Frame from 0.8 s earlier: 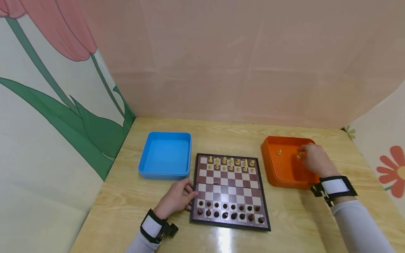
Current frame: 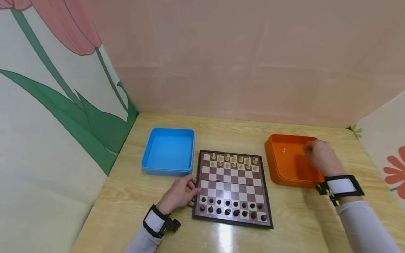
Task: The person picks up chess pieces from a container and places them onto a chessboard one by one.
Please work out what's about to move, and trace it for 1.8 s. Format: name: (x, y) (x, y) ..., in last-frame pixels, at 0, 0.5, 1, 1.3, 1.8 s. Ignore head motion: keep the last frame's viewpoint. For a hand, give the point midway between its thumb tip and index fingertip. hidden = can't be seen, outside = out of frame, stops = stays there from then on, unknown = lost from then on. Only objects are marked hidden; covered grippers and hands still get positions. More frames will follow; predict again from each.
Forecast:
cream chess rook: (294, 146) (286, 139) (252, 136) (236, 137) (215, 146)
right hand: (315, 150) (299, 138) (264, 136) (247, 137) (225, 145)

